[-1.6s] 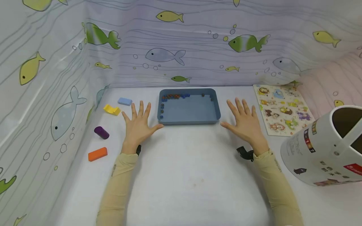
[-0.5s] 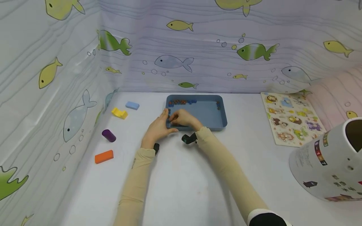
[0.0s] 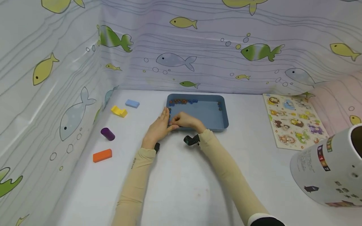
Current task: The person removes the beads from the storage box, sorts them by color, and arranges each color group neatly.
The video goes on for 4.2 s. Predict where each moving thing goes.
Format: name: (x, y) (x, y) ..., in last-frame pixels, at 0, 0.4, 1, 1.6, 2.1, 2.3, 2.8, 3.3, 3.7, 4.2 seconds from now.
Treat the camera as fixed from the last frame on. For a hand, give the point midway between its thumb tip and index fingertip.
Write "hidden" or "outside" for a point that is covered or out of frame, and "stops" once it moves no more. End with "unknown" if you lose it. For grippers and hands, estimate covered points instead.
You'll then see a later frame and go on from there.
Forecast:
blue glass bead: hidden hidden (173, 142) (164, 146) stops
amber glass bead: (169, 116) (169, 116) (169, 116) (169, 116) (169, 116) (169, 116) (169, 116) (173, 116) (175, 115) (178, 115)
right hand: (167, 125) (180, 123) (167, 142) (157, 147) (161, 144) (167, 131) (169, 113) (164, 116) (164, 116) (174, 112)

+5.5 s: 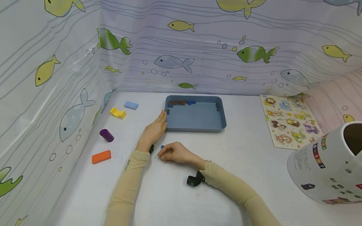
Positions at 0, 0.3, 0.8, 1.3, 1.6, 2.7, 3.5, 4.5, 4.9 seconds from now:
blue glass bead: (168, 113) (168, 113) (168, 113) (168, 113) (168, 113) hidden (175, 116) (171, 147) (171, 148)
right hand: (156, 158) (156, 162) (162, 142) (170, 108) (168, 108) (164, 114) (169, 113) (168, 149) (169, 144)

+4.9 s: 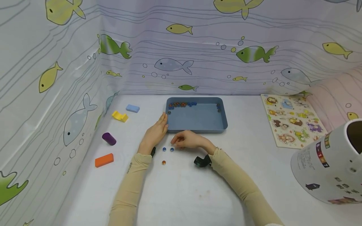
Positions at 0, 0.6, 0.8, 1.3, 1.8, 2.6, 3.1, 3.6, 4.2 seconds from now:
golden glass bead: (169, 112) (169, 112) (169, 112) (169, 112) (170, 113) (172, 115) (172, 133) (172, 159) (172, 162)
right hand: (170, 145) (173, 110) (173, 109) (170, 112) (165, 114) (167, 113) (168, 134) (168, 161) (169, 157)

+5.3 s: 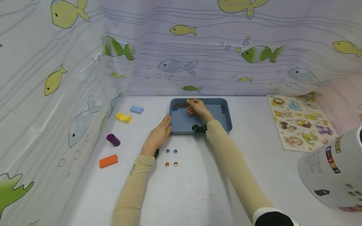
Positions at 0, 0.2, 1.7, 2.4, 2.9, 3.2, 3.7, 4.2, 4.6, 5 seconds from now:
amber glass bead: (187, 106) (187, 106) (185, 129) (184, 164) stops
right hand: (184, 102) (183, 104) (181, 130) (180, 166) (179, 164) (182, 152) (181, 118) (173, 107) (172, 107) (171, 113)

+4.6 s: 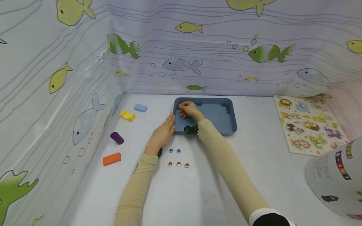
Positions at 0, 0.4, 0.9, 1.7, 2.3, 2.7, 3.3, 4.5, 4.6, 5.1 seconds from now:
blue glass bead: (179, 110) (178, 112) (178, 114) (186, 122) (186, 144) (186, 150) stops
right hand: (176, 106) (175, 113) (174, 112) (181, 121) (181, 145) (182, 151) (182, 152) (202, 101) (202, 102) (198, 102)

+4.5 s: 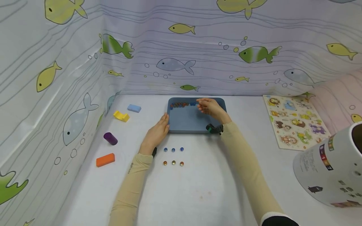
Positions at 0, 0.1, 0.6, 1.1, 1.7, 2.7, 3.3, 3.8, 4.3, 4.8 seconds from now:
blue glass bead: (195, 104) (195, 104) (195, 104) (196, 105) (197, 106) (197, 124) (190, 148) (191, 150) stops
right hand: (195, 101) (195, 102) (191, 102) (192, 105) (194, 105) (193, 123) (186, 149) (186, 151) (193, 129) (194, 100)

